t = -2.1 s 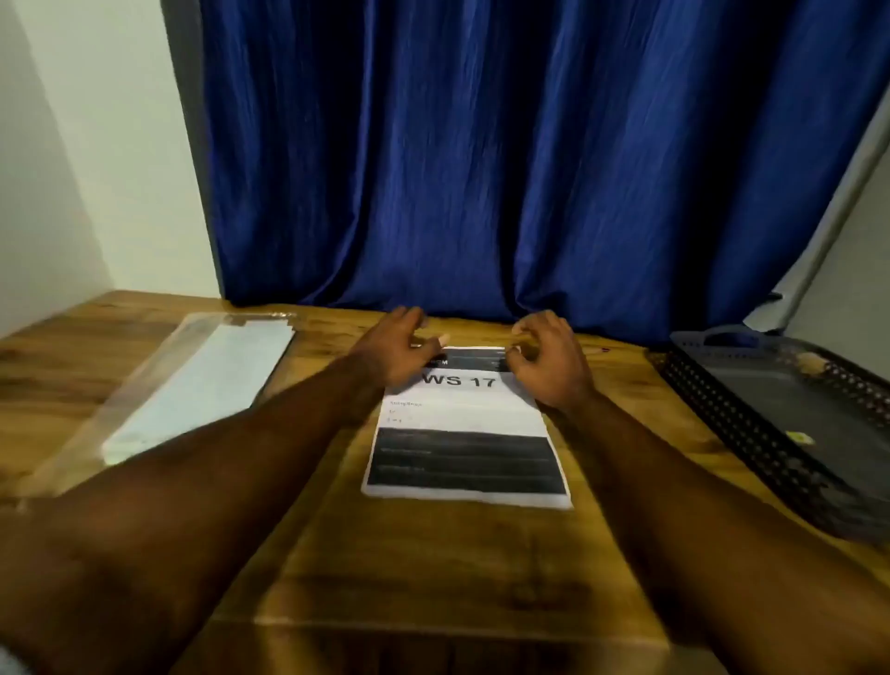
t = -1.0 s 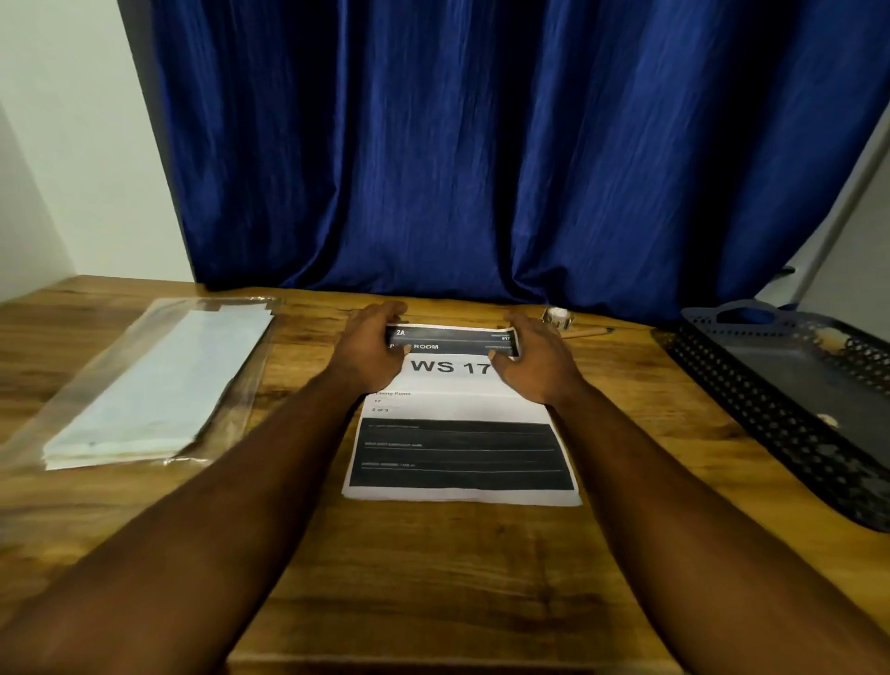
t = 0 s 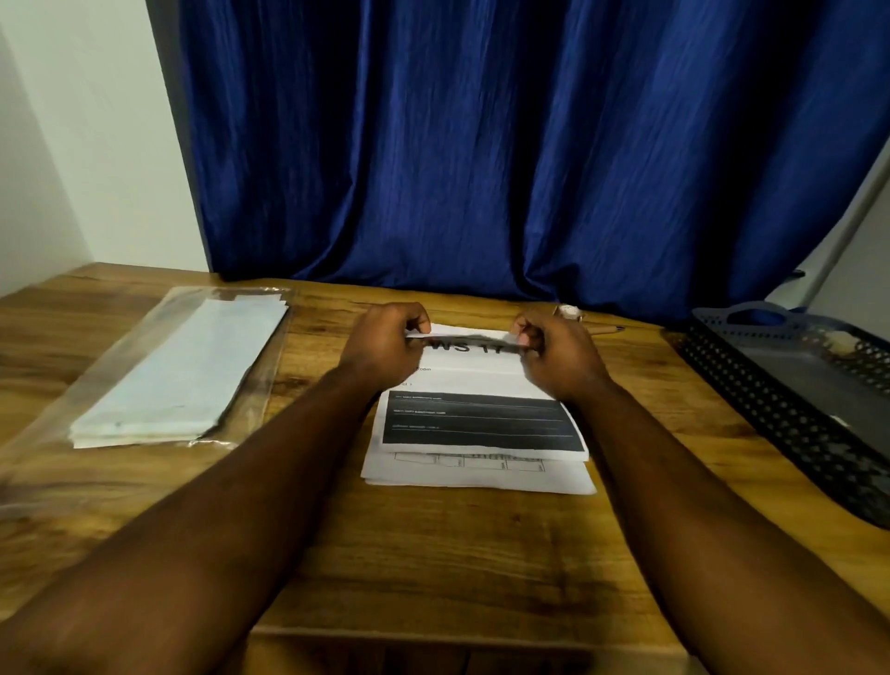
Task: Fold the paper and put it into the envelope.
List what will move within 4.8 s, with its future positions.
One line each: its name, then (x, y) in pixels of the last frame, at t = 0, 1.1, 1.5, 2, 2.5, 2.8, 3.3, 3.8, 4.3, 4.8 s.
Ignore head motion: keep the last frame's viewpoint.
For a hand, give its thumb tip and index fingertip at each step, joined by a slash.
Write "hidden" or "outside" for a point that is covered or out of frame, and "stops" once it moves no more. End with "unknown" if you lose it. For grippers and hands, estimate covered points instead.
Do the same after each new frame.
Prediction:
black and white sheet printed WS 17: (477, 390) (480, 397) (473, 398) (477, 381) (472, 368) (460, 360) (473, 372) (472, 361) (479, 337) (456, 351)
left hand: (419, 344)/(428, 336) (441, 357)/(438, 323) (437, 360)/(441, 330) (442, 352)/(440, 294) (423, 359)/(430, 358) (446, 361)/(434, 350) (444, 354)/(429, 349) (446, 355)/(445, 306) (423, 325)/(442, 322) (447, 360)/(441, 361)
right hand: (532, 354)/(512, 339) (509, 355)/(517, 332) (487, 358)/(510, 333) (503, 338)/(510, 323) (505, 366)/(504, 358) (476, 342)/(472, 326) (499, 354)/(501, 351) (490, 364)/(503, 315) (522, 333)/(513, 327) (465, 353)/(469, 323)

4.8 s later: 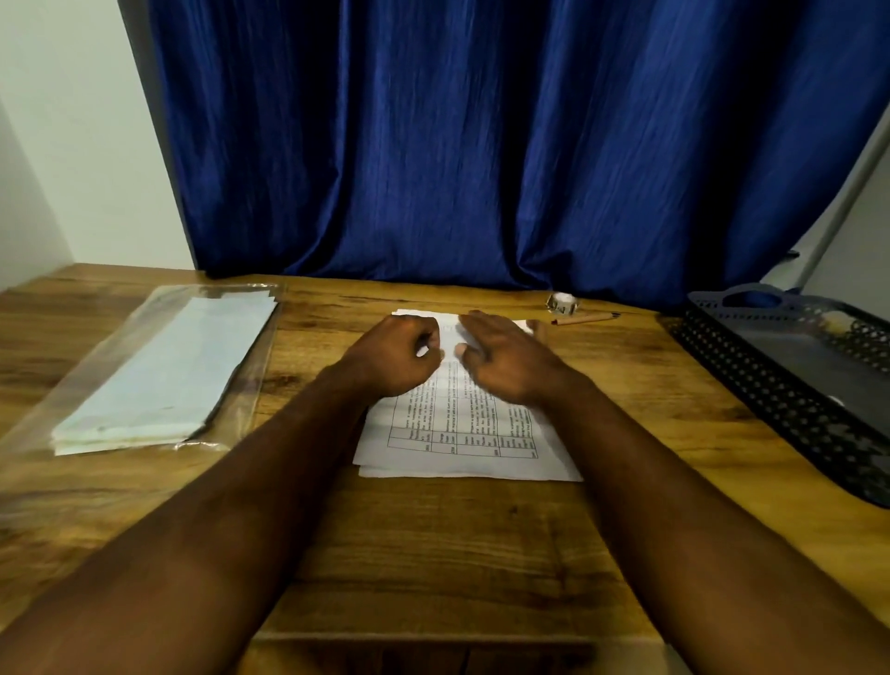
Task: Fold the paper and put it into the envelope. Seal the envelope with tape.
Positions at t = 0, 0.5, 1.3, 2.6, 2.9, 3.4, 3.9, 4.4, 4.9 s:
black and white sheet printed WS 17: (449, 342) (465, 345) (442, 344) (431, 365) stops
white envelope with yellow strip: (174, 366) (174, 366) (174, 366) (174, 366) (285, 335) (278, 334) (246, 339) (334, 249) (391, 244)
clear plastic bag of envelopes: (164, 376) (164, 376) (137, 392) (236, 382) (231, 384) (225, 383) (250, 397) (189, 349) (208, 352)
left hand: (441, 352)/(436, 354) (433, 344)/(431, 347) (308, 364)/(260, 350) (273, 346)/(274, 361) (273, 350)/(270, 366) (263, 356)/(258, 357) (227, 360)/(231, 363) (259, 378)/(265, 343) (303, 318)/(308, 285)
right hand: (459, 345)/(463, 314) (501, 346)/(505, 324) (472, 345)/(480, 327) (283, 391)/(273, 368) (295, 386)/(283, 372) (286, 378)/(283, 371) (251, 320)/(262, 315) (409, 134)/(426, 139) (502, 232)/(514, 229)

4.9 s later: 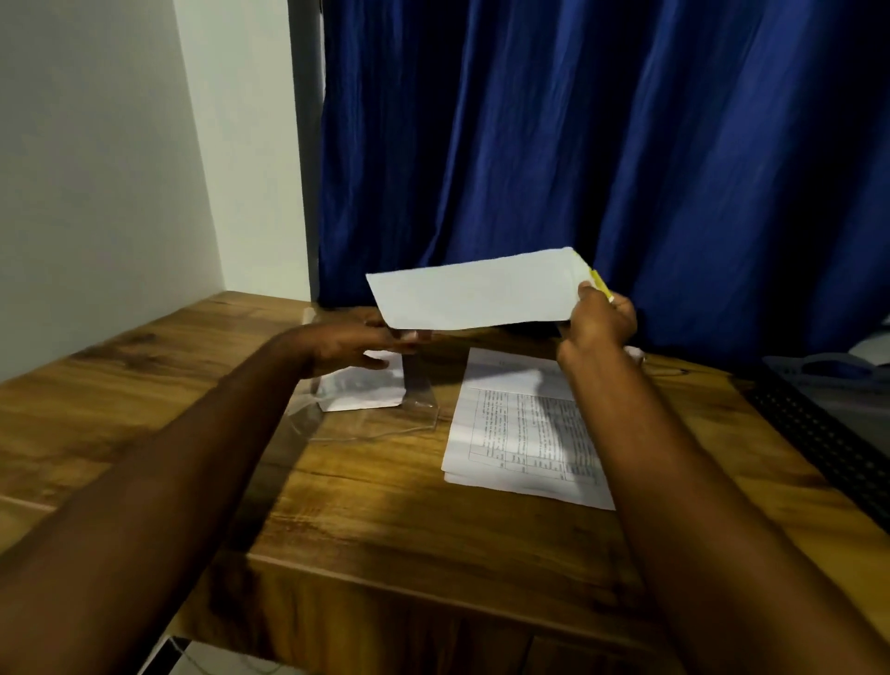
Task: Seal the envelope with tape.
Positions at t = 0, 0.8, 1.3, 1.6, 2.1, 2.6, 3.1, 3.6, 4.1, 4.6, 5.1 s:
black and white sheet printed WS 17: (517, 380) (517, 380) (558, 377) (581, 376) (569, 386) (591, 342) (608, 368) (595, 376) (585, 382) (577, 348) (563, 355)
white envelope with yellow strip: (480, 292) (517, 350) (536, 366) (526, 361) (515, 364) (513, 366) stops
left hand: (411, 346)/(414, 321) (535, 386)/(512, 313) (534, 412)/(523, 336) (516, 409)/(507, 332) (527, 417)/(511, 337) (526, 414)/(508, 334) (525, 411)/(505, 334) (525, 415)/(510, 343) (532, 417)/(517, 343) (532, 410)/(512, 337) (531, 404)/(509, 331)
right hand: (578, 288)/(589, 286) (571, 330)/(577, 333) (548, 364)/(563, 344) (570, 365)/(566, 370) (527, 395)/(546, 366) (608, 342)/(603, 338) (620, 371)/(613, 361) (607, 377)/(599, 370) (600, 353)/(603, 366) (575, 352)/(590, 337) (557, 352)/(565, 365)

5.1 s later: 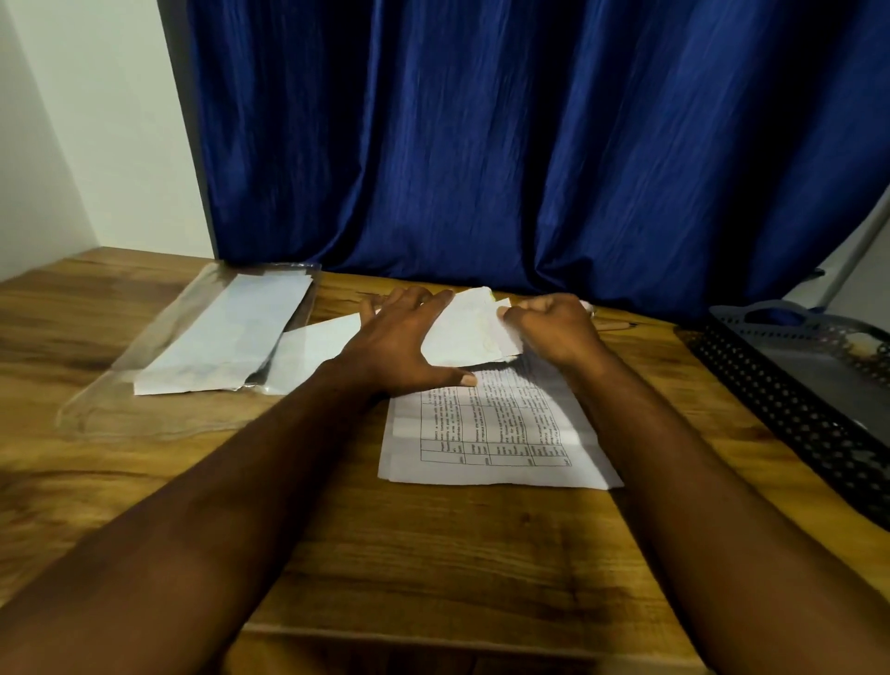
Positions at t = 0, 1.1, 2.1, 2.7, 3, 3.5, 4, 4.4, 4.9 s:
white envelope with yellow strip: (434, 340) (367, 353) (377, 351) (371, 351) (370, 348) (349, 347) (480, 309) (486, 307) (493, 364)
left hand: (474, 371)/(448, 287) (489, 370)/(486, 355) (480, 359)/(484, 346) (486, 374)/(490, 366) (482, 367)/(481, 360) (455, 378)/(461, 356) (460, 309)/(475, 282) (443, 276)/(434, 280) (450, 336)/(458, 323)
right hand: (502, 310)/(511, 325) (496, 352)/(498, 321) (504, 393)/(503, 371) (507, 391)/(493, 358) (497, 381)/(496, 357) (495, 379)/(492, 356) (512, 308)/(501, 302) (567, 270)/(580, 247) (554, 347)/(557, 328)

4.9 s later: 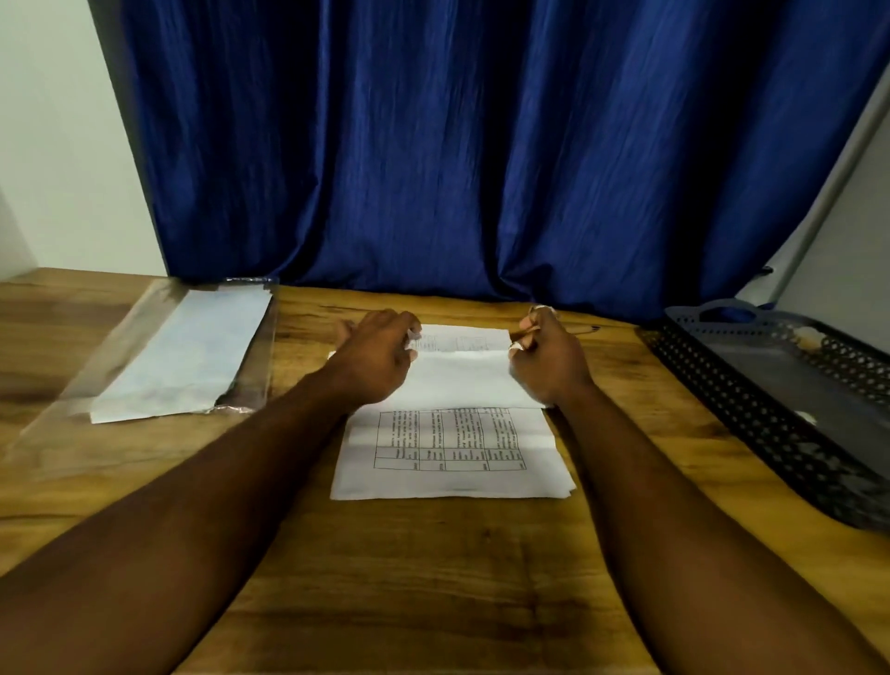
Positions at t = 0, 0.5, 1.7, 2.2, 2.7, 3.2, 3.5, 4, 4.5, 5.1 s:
small roll of printed tape: (544, 310) (544, 310) (534, 297) (447, 337) (439, 330) (428, 324) (411, 299) (436, 313) (439, 320) (442, 338)
left hand: (412, 349)/(420, 335) (472, 394)/(467, 356) (470, 352)/(467, 324) (444, 351)/(447, 299) (447, 338)/(442, 317) (445, 339)/(435, 316) (424, 310)/(420, 308) (443, 333)/(442, 315) (444, 344)/(445, 322) (452, 362)/(444, 335)
right hand: (517, 355)/(519, 336) (507, 353)/(516, 334) (541, 307)/(543, 297) (459, 349)/(453, 342) (449, 342)/(442, 323) (452, 331)/(465, 299) (516, 295)/(504, 292) (466, 305)/(460, 315) (469, 330)/(469, 312) (474, 340)/(459, 329)

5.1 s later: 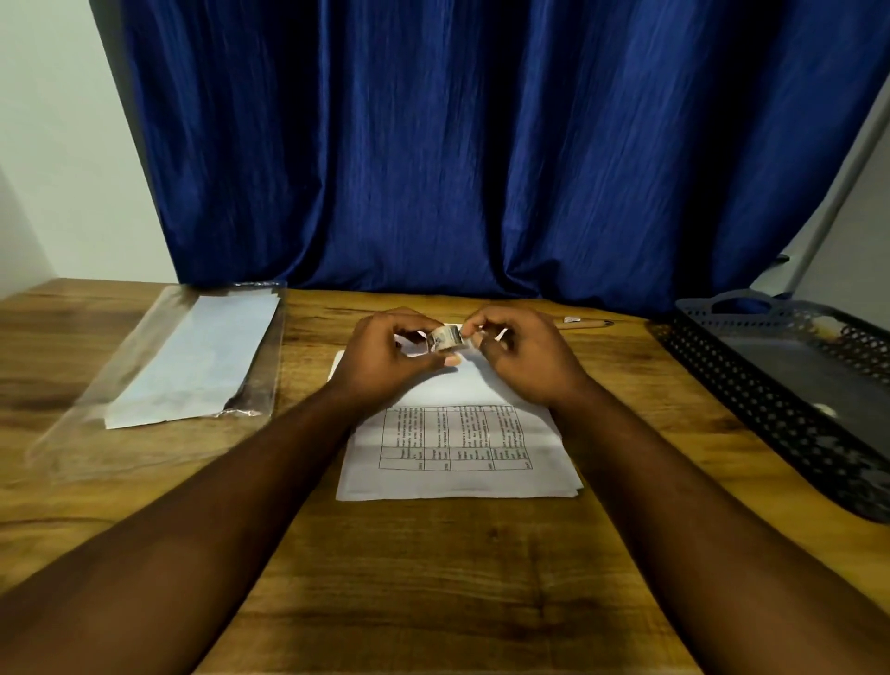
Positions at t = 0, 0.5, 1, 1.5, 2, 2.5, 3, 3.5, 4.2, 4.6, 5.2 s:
white envelope with yellow strip: (445, 383) (445, 383) (445, 383) (445, 383) (445, 383) (462, 369) (424, 376) stops
small roll of printed tape: (445, 337) (444, 338) (517, 298) (556, 309) stops
small piece of printed tape: hidden hidden hidden hidden hidden (498, 343) (513, 344) (517, 354) (514, 358) (519, 361) (530, 367)
left hand: (458, 360)/(449, 333) (457, 352)/(450, 317) (459, 344)/(432, 288) (470, 350)/(456, 303) (469, 361)/(458, 324) (469, 374)/(459, 339) (514, 366)/(495, 337) (515, 361)/(499, 341) (514, 363)/(499, 342) (514, 362)/(500, 344) (489, 343)/(502, 342)
right hand: (480, 337)/(464, 327) (469, 344)/(456, 331) (535, 308)/(525, 305) (561, 311)/(568, 307) (580, 302)/(574, 289) (503, 344)/(504, 337) (517, 344)/(516, 340) (527, 353)/(514, 349) (528, 353)/(511, 349) (537, 368)/(520, 369) (536, 346)/(536, 335)

